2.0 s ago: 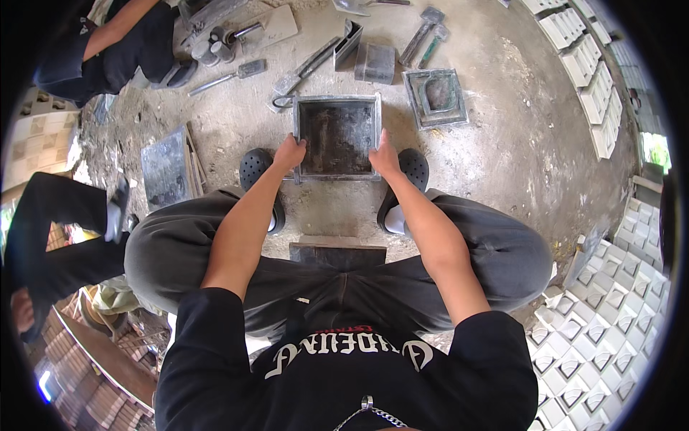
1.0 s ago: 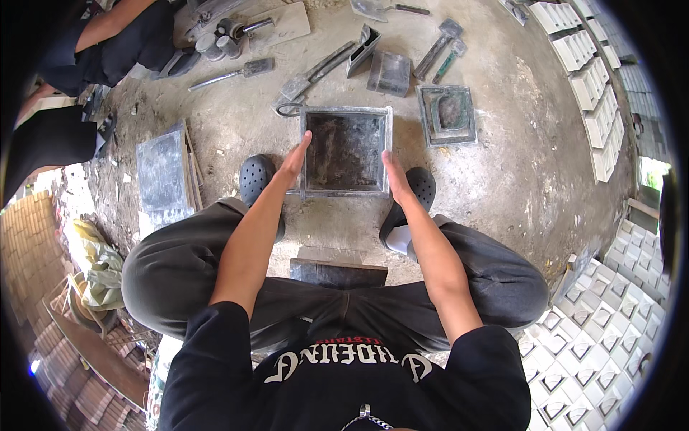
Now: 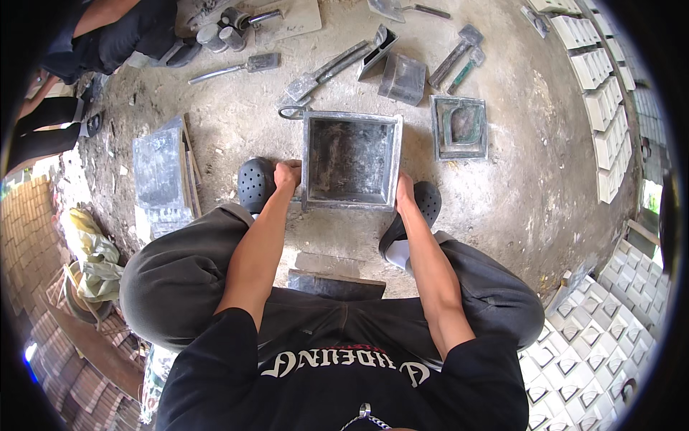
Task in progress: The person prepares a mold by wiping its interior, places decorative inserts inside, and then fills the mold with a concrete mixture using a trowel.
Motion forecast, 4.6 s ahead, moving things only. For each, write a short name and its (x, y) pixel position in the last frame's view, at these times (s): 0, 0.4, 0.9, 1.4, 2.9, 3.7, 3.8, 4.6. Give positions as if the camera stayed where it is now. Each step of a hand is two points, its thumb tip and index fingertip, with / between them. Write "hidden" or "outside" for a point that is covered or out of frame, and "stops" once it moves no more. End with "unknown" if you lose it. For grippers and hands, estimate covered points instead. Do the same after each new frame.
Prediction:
square metal mold box: (351, 161) (349, 156) (347, 151) (342, 146) (351, 138) stops
left hand: (306, 165)/(301, 164) (304, 162)/(302, 163) (304, 158)/(301, 157) (297, 157)/(295, 155) (298, 171)/(305, 172) (316, 132)/(306, 139) (315, 134)/(307, 142) (277, 171)/(285, 177)
right hand: (394, 165)/(383, 171) (397, 157)/(383, 163) (398, 153)/(382, 160) (390, 156)/(377, 162) (387, 180)/(388, 180) (385, 145)/(393, 138) (385, 146)/(393, 139) (340, 168)/(347, 153)

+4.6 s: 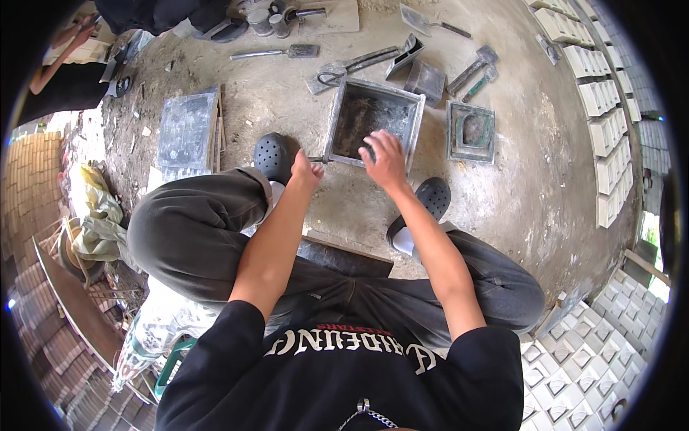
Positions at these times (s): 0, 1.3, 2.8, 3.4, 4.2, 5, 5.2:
square decorative mold insert: (470, 133) (476, 134) (411, 159) (392, 160) (380, 122) stops
left hand: (304, 151)/(309, 159) (341, 127)/(325, 126) (359, 125)/(384, 141) (357, 124)/(374, 148) (336, 126)/(338, 122) (344, 137)/(339, 122) (342, 137)/(338, 123)
right hand: (367, 150)/(375, 137) (465, 139)/(468, 143) (403, 169)/(430, 123) (382, 184)/(400, 127) (360, 142)/(386, 99) (358, 138)/(384, 100) (356, 139)/(381, 100)

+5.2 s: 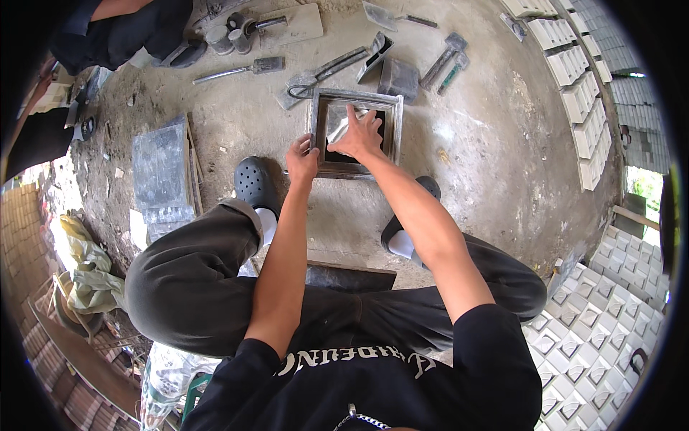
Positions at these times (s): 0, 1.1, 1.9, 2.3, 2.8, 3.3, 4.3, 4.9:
left hand: (318, 151)/(311, 136) (313, 151)/(307, 138) (333, 108)/(308, 103) (321, 110)/(310, 103) (299, 101)/(306, 108) (304, 100)/(314, 86) (303, 90)/(303, 96) (301, 107)/(305, 94)
right hand: (333, 151)/(353, 107) (338, 147)/(346, 115) (392, 117)/(407, 101) (388, 122)/(392, 99) (381, 122)/(400, 117) (370, 109)/(377, 87) (381, 102)/(392, 91) (380, 103)/(391, 94)

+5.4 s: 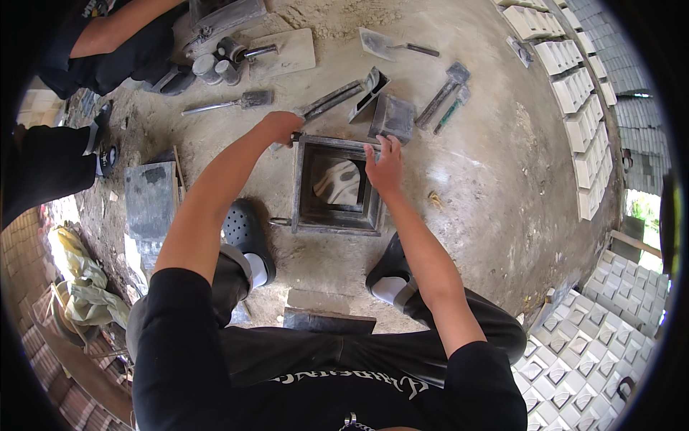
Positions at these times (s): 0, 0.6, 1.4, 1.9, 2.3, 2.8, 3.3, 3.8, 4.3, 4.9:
left hand: (290, 140)/(293, 129) (297, 148)/(291, 143) (295, 151)/(298, 144) (295, 146)/(291, 143) (298, 143)/(293, 140) (299, 143)/(295, 140) (298, 140)/(299, 133) (295, 137)/(300, 130) (295, 142)/(295, 133) (299, 141)/(294, 139)
right hand: (368, 148)/(381, 137) (367, 148)/(381, 140) (369, 147)/(389, 135) (377, 150)/(396, 134) (329, 213)/(349, 177) (331, 210)/(355, 166) (339, 204)/(322, 164) (339, 205)/(322, 168) (333, 204)/(327, 170) (337, 207)/(328, 176)

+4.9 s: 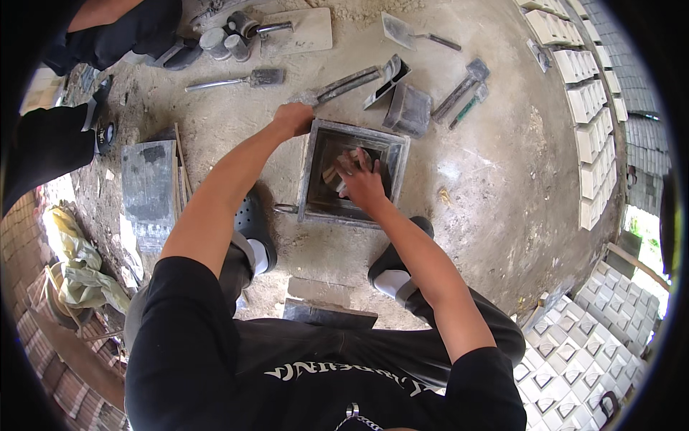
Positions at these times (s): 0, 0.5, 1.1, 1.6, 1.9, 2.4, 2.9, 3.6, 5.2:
left hand: (308, 124)/(302, 121) (268, 158)/(251, 150) (292, 189)/(293, 189) (295, 180)/(286, 201) (294, 194)/(282, 193) (286, 210)/(288, 193) (293, 220)/(288, 216) (298, 219)/(293, 209) (296, 213)/(287, 197)
right hand: (342, 195)/(335, 162) (318, 216)/(325, 199) (327, 216)/(330, 202) (329, 217)/(331, 202) (328, 218)/(330, 203) (328, 217)/(329, 205) (333, 215)/(333, 205) (334, 212)/(330, 206) (346, 213)/(340, 205)

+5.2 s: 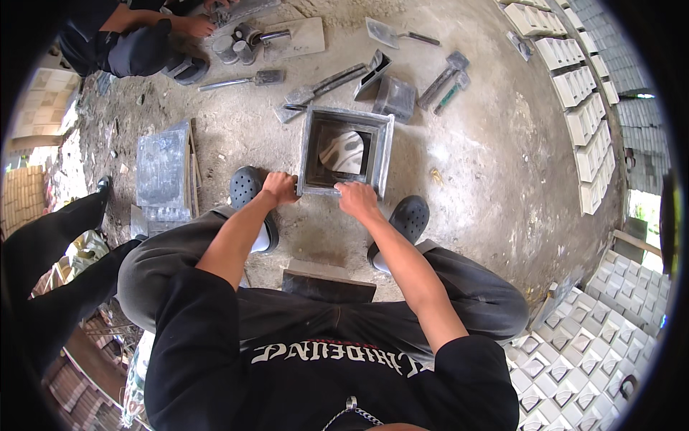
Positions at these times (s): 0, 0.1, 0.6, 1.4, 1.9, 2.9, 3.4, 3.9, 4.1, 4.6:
left hand: (298, 199)/(290, 185) (299, 207)/(294, 192) (295, 208)/(291, 204) (293, 189)/(292, 188) (297, 201)/(295, 194) (295, 197)/(291, 191) (294, 194)/(289, 191) (296, 197)/(292, 189) (276, 198)/(278, 185) (269, 172)/(285, 177)
right hand: (344, 195)/(338, 188) (348, 198)/(342, 189) (346, 199)/(342, 194) (347, 195)/(341, 185) (345, 197)/(340, 191) (341, 195)/(340, 193) (343, 193)/(338, 191) (341, 197)/(341, 191) (328, 199)/(334, 189) (330, 200)/(340, 189)

